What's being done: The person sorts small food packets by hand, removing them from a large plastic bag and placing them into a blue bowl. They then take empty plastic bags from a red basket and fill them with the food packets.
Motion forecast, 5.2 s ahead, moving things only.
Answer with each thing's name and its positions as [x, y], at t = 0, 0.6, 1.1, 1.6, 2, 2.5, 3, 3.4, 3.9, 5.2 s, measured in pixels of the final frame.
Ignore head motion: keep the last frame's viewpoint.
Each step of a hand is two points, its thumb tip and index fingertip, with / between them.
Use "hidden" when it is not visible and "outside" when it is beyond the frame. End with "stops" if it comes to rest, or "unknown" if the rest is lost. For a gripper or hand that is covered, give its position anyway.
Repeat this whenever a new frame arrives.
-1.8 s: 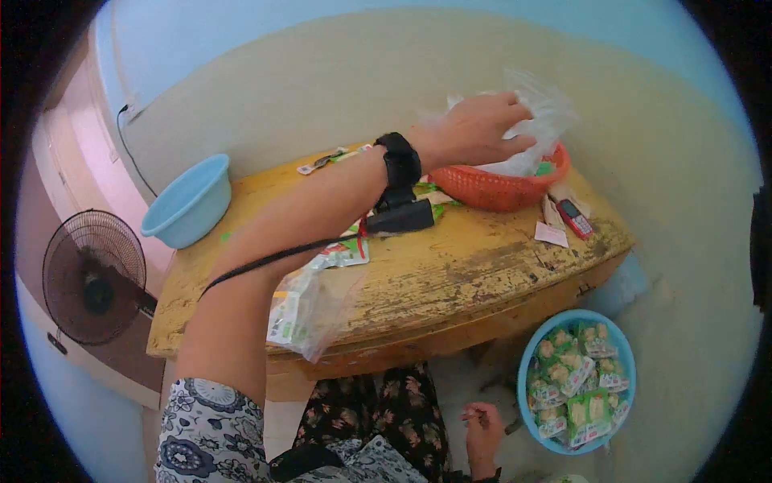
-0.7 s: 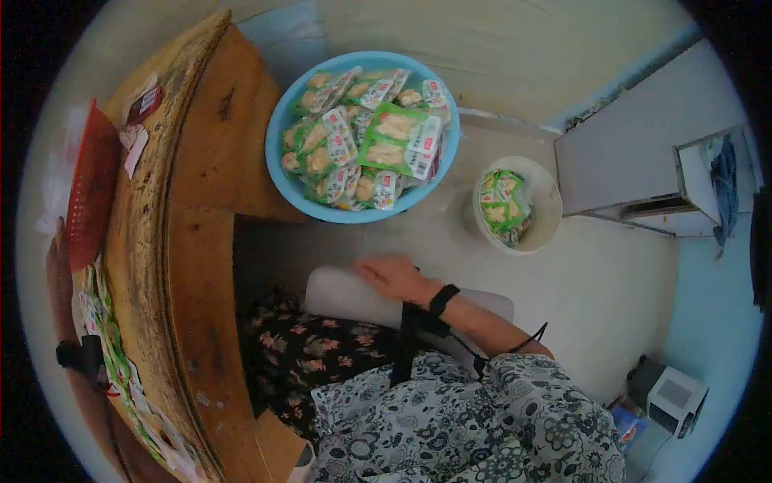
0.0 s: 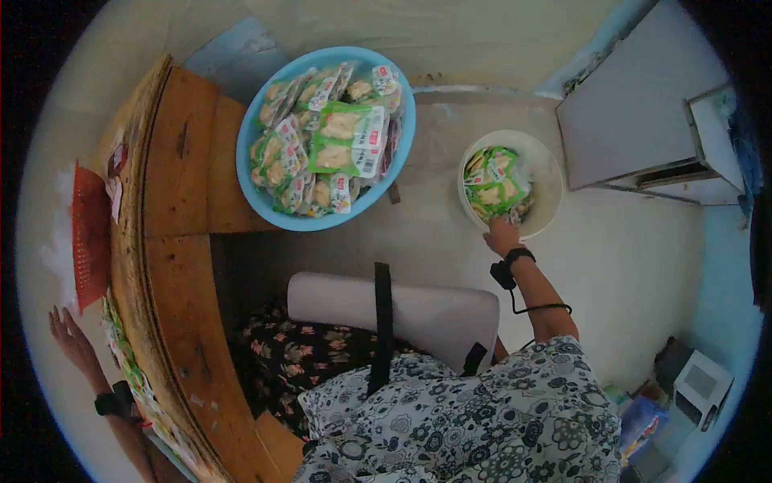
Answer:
white bucket: [510, 186] [494, 210] [486, 212] stops
bunch of green food packets: hidden hidden hidden hidden hidden hidden [461, 216] [457, 216] [460, 213] [523, 206]
left hand: [68, 317]/[58, 303] [82, 321]/[72, 305] [103, 345]/[93, 334] [133, 379]/[121, 369] [144, 368]/[133, 360] [151, 367]/[141, 357] [152, 366]/[147, 356] [149, 368]/[144, 359] [153, 369]/[147, 358] [160, 366]/[152, 356]
right hand: [487, 236]/[489, 227] [452, 252]/[455, 248] [496, 209]/[502, 206] [463, 209]/[474, 202] [445, 226]/[465, 200] [456, 227]/[475, 203] [449, 231]/[470, 207] [445, 228]/[462, 205] [449, 241]/[458, 207] [519, 220]/[523, 199]

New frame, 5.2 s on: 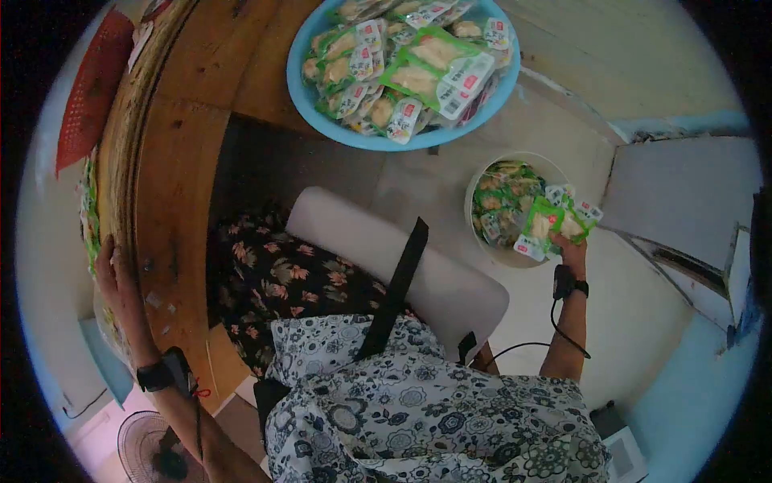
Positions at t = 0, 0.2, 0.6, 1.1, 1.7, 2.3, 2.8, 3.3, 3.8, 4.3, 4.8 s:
clear zip bag of orange food packets: hidden hidden [127, 355] [127, 355] [127, 355] [127, 355] [127, 355] [127, 355] [127, 351] [118, 359] [110, 384]
bunch of green food packets: [557, 222] [560, 202] [564, 144] outside [39, 253] [75, 250] [75, 250] [75, 250] [75, 250] [75, 250] hidden
left hand: [114, 254]/[109, 238] [118, 253]/[110, 237] [125, 259]/[110, 241] [131, 350]/[106, 340] [232, 416]/[219, 390] [262, 372]/[256, 346] [270, 353]/[268, 329] [202, 419]/[192, 394] [147, 403]/[114, 392] [140, 414]/[102, 397] [86, 383]/[59, 342]
right hand: [552, 235]/[563, 217] [555, 215]/[567, 197] [564, 172]/[572, 152] [416, 109]/[404, 51] unknown

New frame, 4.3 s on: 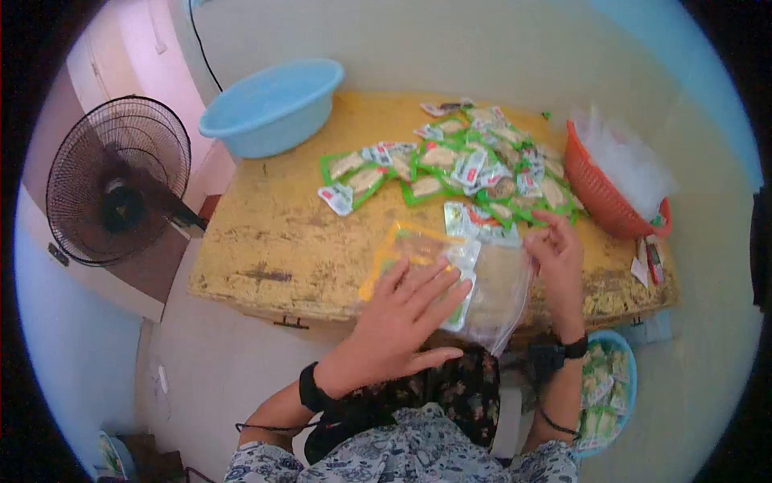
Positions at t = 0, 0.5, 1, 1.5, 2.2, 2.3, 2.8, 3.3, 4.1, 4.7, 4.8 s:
clear zip bag of orange food packets: [456, 280] [451, 280] [455, 209] [413, 215] [410, 224] [409, 222] [439, 240] [421, 228] [430, 233] [434, 225] [433, 226]
left hand: [456, 351]/[465, 285] [474, 248]/[492, 179] [419, 184]/[413, 176] [345, 190]/[348, 185] [328, 153]/[334, 145] [326, 152]/[332, 144] [451, 150]/[458, 138] [331, 156]/[325, 144] [346, 179]/[374, 171] [370, 191]/[373, 163] [371, 195]/[364, 154]
right hand: [529, 239]/[533, 216] [519, 198]/[521, 159] [531, 231]/[536, 146] [493, 174]/[487, 166] [486, 158]/[486, 152] [485, 166]/[485, 159] [490, 169]/[490, 161] [503, 164]/[504, 160] [502, 198]/[493, 191] [514, 182]/[506, 202] [504, 189]/[501, 210]

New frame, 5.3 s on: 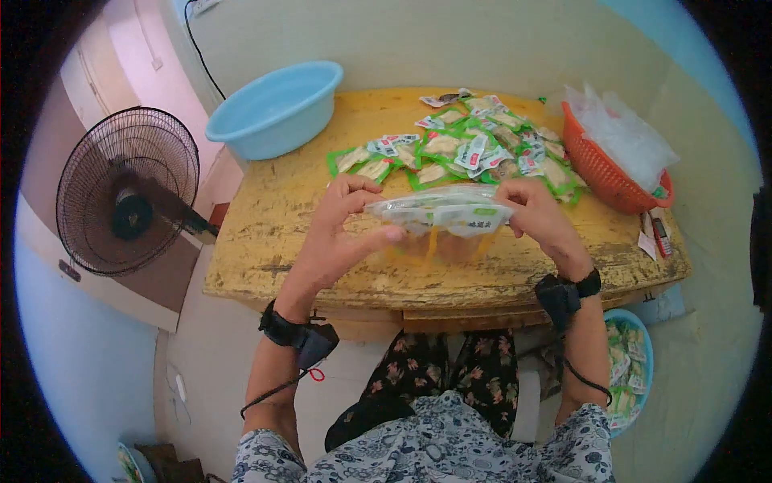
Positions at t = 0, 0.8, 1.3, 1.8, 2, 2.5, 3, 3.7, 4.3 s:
clear zip bag of orange food packets: [439, 225] [444, 225] [604, 303] [626, 348] [632, 334] [622, 334] stops
left hand: [392, 225]/[387, 199] [397, 254]/[395, 238] [387, 246]/[391, 218] [398, 250]/[395, 219] [395, 250]/[393, 220] [392, 254]/[391, 223] [394, 253]/[396, 225] [593, 170]/[599, 138] [608, 117]/[602, 113]
right hand: [489, 202]/[499, 214] [465, 217]/[470, 223] [630, 319]/[621, 309] [635, 357]/[632, 352] [640, 338]/[639, 337] [627, 348]/[635, 349] [622, 301]/[623, 292] [562, 264]/[565, 255] [559, 267]/[565, 260]

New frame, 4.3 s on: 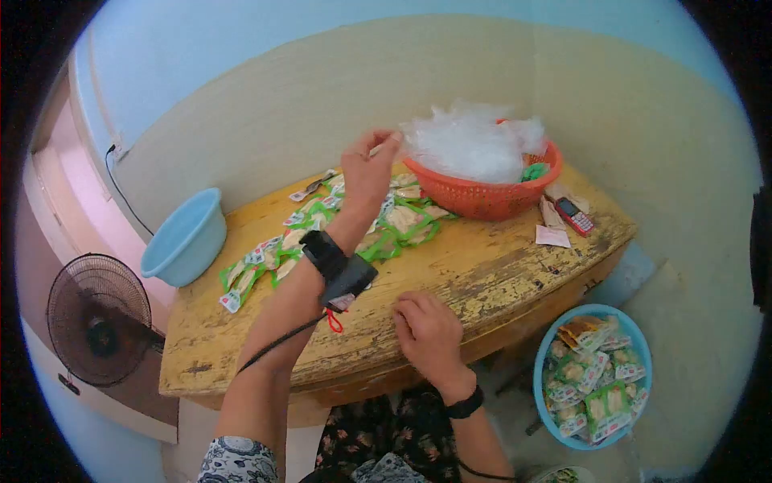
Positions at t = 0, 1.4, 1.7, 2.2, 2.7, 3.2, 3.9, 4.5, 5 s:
clear plastic bag: [422, 135] [242, 347] [278, 310] [258, 331] [260, 333] [275, 326] [255, 348] [268, 338] [265, 341]
left hand: [397, 139]/[397, 138] [195, 358]/[198, 347] [202, 365]/[192, 345] [228, 324]/[215, 295] [236, 360]/[230, 337] [237, 405]/[225, 386] [260, 335]/[250, 318] [289, 355]/[275, 353] [286, 356]/[274, 353]
right hand: [399, 317]/[401, 309] [290, 343]/[280, 335] [297, 347]/[290, 339] [309, 358]/[292, 350] [305, 315]/[292, 307] [270, 337]/[265, 318] [293, 329]/[286, 327] [332, 232]/[339, 226] [325, 238]/[336, 229]

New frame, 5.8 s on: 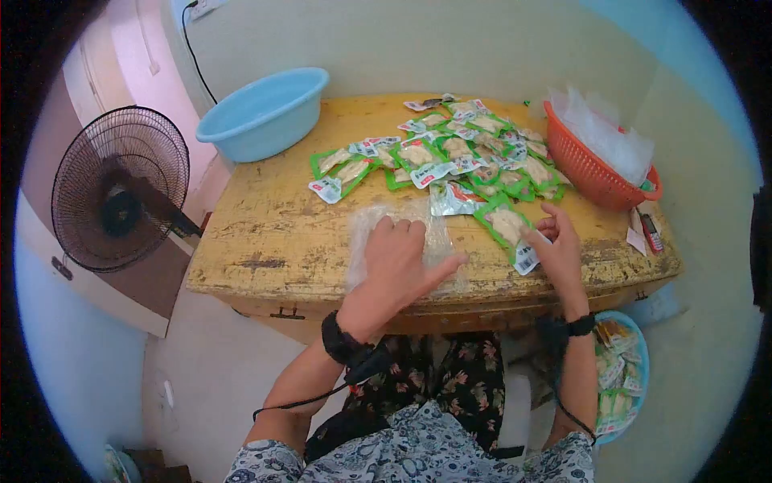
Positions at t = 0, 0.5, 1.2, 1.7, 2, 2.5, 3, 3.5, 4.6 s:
clear plastic bag: [404, 242] [407, 244] [411, 261] [412, 263] [413, 261] [407, 261] [412, 260] [418, 265] [387, 260]
green food packet with white end: [510, 232] [517, 234] [514, 250] [514, 262] [513, 258] [527, 253] [507, 259] [469, 276] [414, 247]
left hand: [458, 257]/[415, 252] [447, 254]/[434, 252] [459, 276]/[437, 266] [450, 279]/[439, 275] [435, 280]/[431, 281] [432, 281]/[429, 279] [434, 281]/[433, 279] [442, 288]/[444, 282] [400, 271]/[396, 239]
right hand: [525, 233]/[540, 210] [527, 251]/[535, 243] [536, 265]/[535, 254] [553, 287]/[547, 271] [534, 275]/[560, 253] [540, 267]/[555, 269] [520, 270]/[538, 271] [481, 275]/[496, 269] [433, 245]/[447, 245]

